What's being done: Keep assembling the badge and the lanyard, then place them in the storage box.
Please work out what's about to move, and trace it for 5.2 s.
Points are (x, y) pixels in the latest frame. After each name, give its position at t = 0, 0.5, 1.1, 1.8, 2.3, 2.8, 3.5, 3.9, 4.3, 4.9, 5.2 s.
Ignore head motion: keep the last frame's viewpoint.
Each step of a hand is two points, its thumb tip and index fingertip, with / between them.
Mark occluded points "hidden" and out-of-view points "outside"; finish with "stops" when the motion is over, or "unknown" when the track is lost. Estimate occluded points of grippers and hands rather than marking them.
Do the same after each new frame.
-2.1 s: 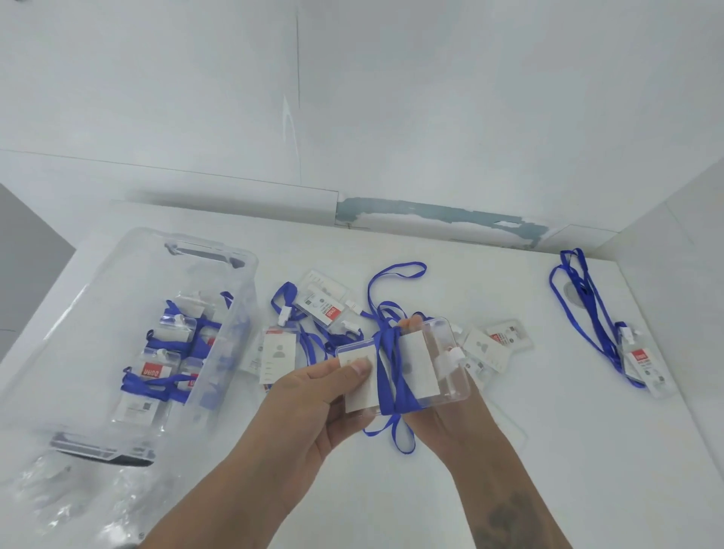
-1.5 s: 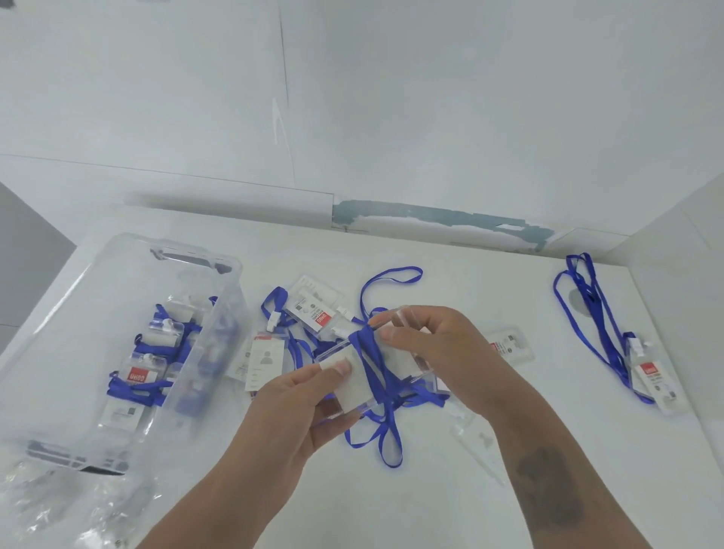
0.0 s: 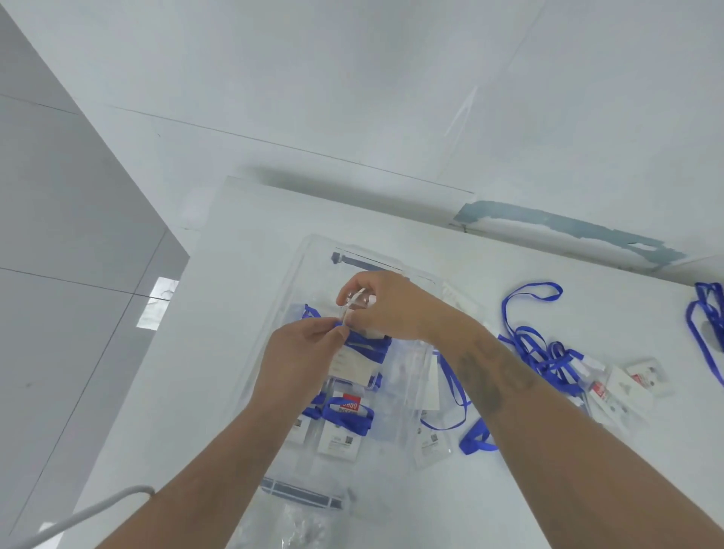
clear badge holder with portrait card and blue lanyard: (629, 391) (629, 391) (629, 391) (629, 391) (629, 391) (629, 391) (629, 391) (629, 391) (629, 391) (626, 385) (652, 394)
left hand: (341, 323)/(346, 321) (348, 326)/(350, 325) (352, 324)/(354, 326) (356, 324)/(357, 328) (358, 324)/(347, 314) (366, 290)/(372, 291) (510, 322)/(527, 329) (613, 382)/(627, 390) (620, 414)/(627, 418) (614, 395)/(611, 392) (649, 392)/(630, 388)
right hand: (345, 312)/(337, 300) (385, 317)/(371, 311) (315, 395)/(316, 394) (357, 365)/(360, 366) (356, 361)/(353, 367) (392, 381)/(379, 372) (648, 449)/(626, 431) (715, 460)/(692, 445) (686, 437)/(675, 424) (622, 399)/(626, 365) (660, 381)/(658, 379)

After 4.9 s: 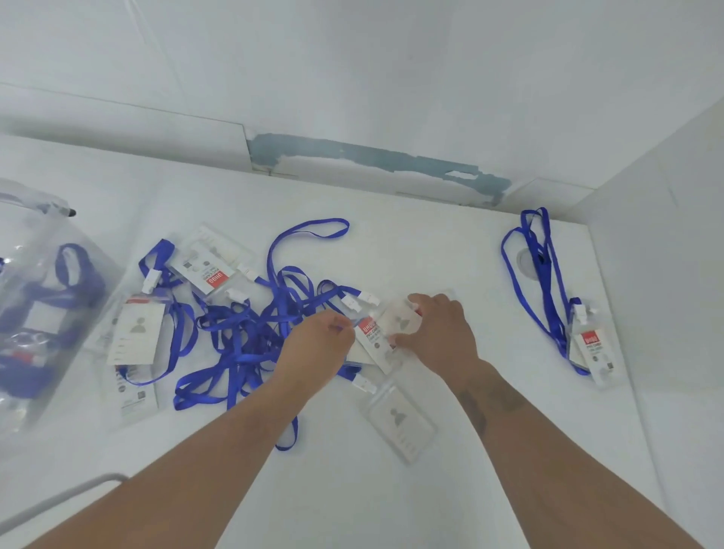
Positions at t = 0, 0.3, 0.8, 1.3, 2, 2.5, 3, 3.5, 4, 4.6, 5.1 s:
clear badge holder with portrait card and blue lanyard: (402, 320) (405, 324) (372, 278) (351, 272) (340, 246) (345, 336) (300, 256) (320, 319) (257, 252) (209, 364) (133, 326)
left hand: (347, 327)/(354, 326) (372, 319)/(366, 318) (335, 277)/(336, 269) (315, 278)/(324, 260) (315, 246)/(314, 235) (312, 323)/(317, 320) (279, 266)/(274, 258) (284, 310)/(289, 298) (232, 271)/(240, 264) (182, 360)/(198, 347) (75, 351)/(73, 344)
right hand: (390, 336)/(409, 300) (412, 308)/(416, 308) (391, 310)/(386, 318) (394, 293)/(383, 279) (319, 306)/(332, 346) (359, 231)/(354, 227) (295, 334)/(307, 368) (330, 244)/(322, 243) (266, 311)/(248, 324) (206, 297)/(210, 295) (145, 315)/(149, 315)

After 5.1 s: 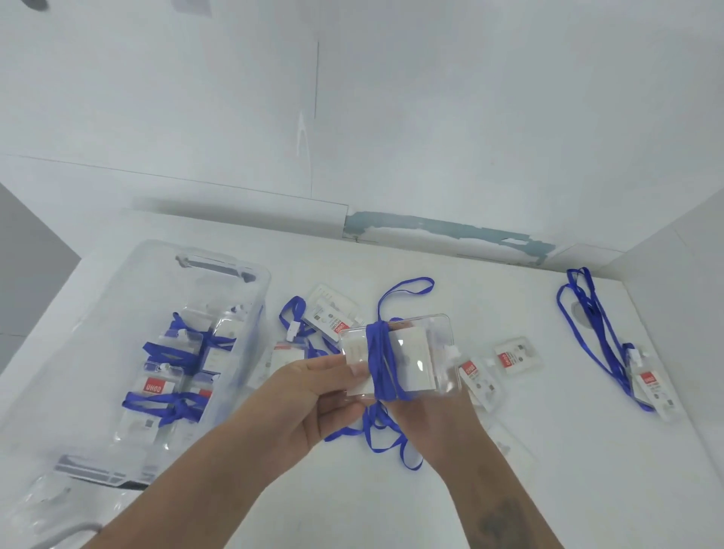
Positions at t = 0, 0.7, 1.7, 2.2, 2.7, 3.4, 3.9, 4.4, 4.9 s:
clear badge holder with portrait card and blue lanyard: (398, 359) (397, 355) (263, 357) (159, 352) (193, 378) (207, 382) stops
left hand: (369, 376)/(383, 370) (365, 328)/(369, 321) (237, 344)/(239, 345) (136, 344)/(137, 354) (171, 378)/(171, 381) (186, 376)/(175, 374) (188, 369)/(164, 369) (189, 297)/(198, 306) (304, 334)/(313, 323)
right hand: (385, 353)/(395, 352) (396, 344)/(399, 353) (293, 300)/(278, 294) (177, 296)/(172, 298) (218, 325)/(207, 326) (222, 338)/(219, 336) (224, 311)/(215, 313) (315, 314)/(307, 308) (445, 382)/(436, 377)

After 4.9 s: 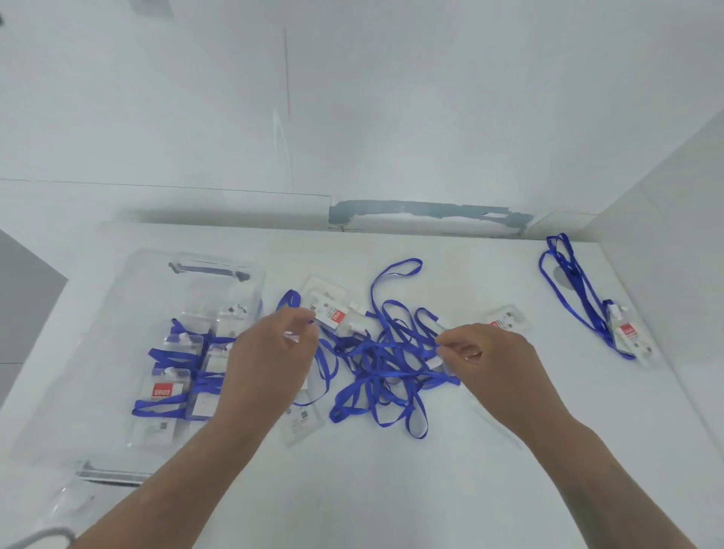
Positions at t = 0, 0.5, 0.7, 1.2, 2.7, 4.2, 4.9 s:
clear badge holder with red logo and blue lanyard: (327, 309) (327, 309) (329, 310) (333, 307) (383, 282) (379, 362) (348, 325)
left hand: (308, 323)/(315, 312) (321, 338)/(318, 320) (318, 323)/(314, 315) (315, 305)/(312, 297) (362, 286)/(361, 289) (352, 353)/(345, 360) (324, 322)/(323, 327)
right hand: (444, 352)/(435, 348) (369, 335)/(365, 329) (341, 318)/(342, 302) (322, 316)/(334, 281) (374, 328)/(372, 355) (391, 310)/(384, 311) (363, 365)/(357, 373)

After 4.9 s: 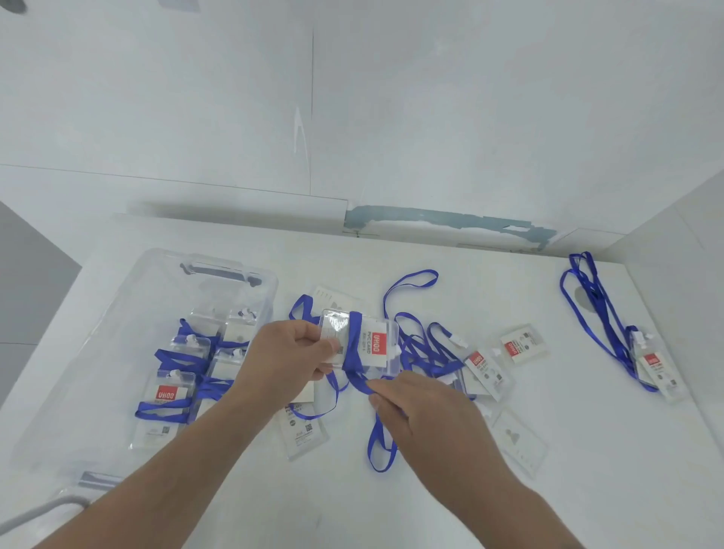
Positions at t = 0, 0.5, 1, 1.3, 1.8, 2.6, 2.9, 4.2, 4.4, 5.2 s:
clear badge holder with red logo and blue lanyard: (360, 342) (396, 415) (385, 361) (382, 363) (306, 401) (159, 378) (191, 399) (209, 419) stops
left hand: (335, 339)/(333, 343) (364, 406)/(363, 409) (355, 377)/(359, 380) (357, 379)/(365, 376) (284, 380)/(291, 374) (148, 365)/(145, 370) (175, 383)/(172, 391) (161, 401)/(153, 399) (160, 355)/(162, 361) (388, 361)/(400, 355)
right hand: (374, 392)/(367, 398) (404, 398)/(401, 379) (425, 318)/(382, 335) (395, 337)/(381, 336) (308, 356)/(305, 368) (174, 319)/(177, 325) (201, 349)/(205, 355) (208, 311)/(204, 312) (257, 299)/(250, 302) (497, 384)/(491, 384)

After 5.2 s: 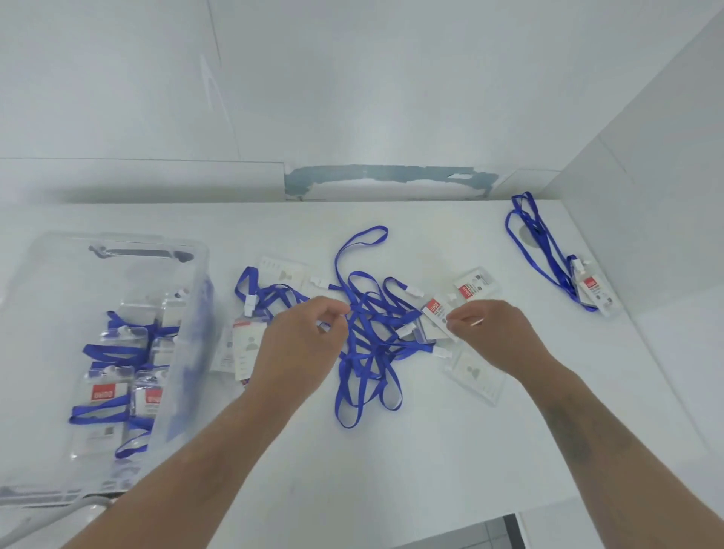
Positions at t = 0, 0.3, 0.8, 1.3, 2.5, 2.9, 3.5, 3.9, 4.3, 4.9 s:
clear badge holder with red logo and blue lanyard: (441, 314) (441, 314) (442, 311) (433, 292) (268, 271) (240, 275) (263, 293) (229, 314) (254, 321) (209, 341)
left hand: (338, 315)/(350, 307) (379, 321)/(386, 314) (413, 313)/(413, 304) (428, 293)/(426, 295) (211, 282)/(222, 279) (205, 283)/(214, 283) (209, 305)/(216, 307) (195, 314)/(204, 315) (195, 326)/(209, 331) (182, 338)/(191, 336)
right hand: (451, 322)/(445, 323) (451, 330)/(446, 323) (438, 324)/(448, 296) (424, 306)/(448, 275) (335, 272)/(305, 260) (208, 358)/(210, 361) (282, 298)/(265, 298) (221, 330)/(238, 343) (263, 289)/(255, 289) (215, 320)/(210, 321)

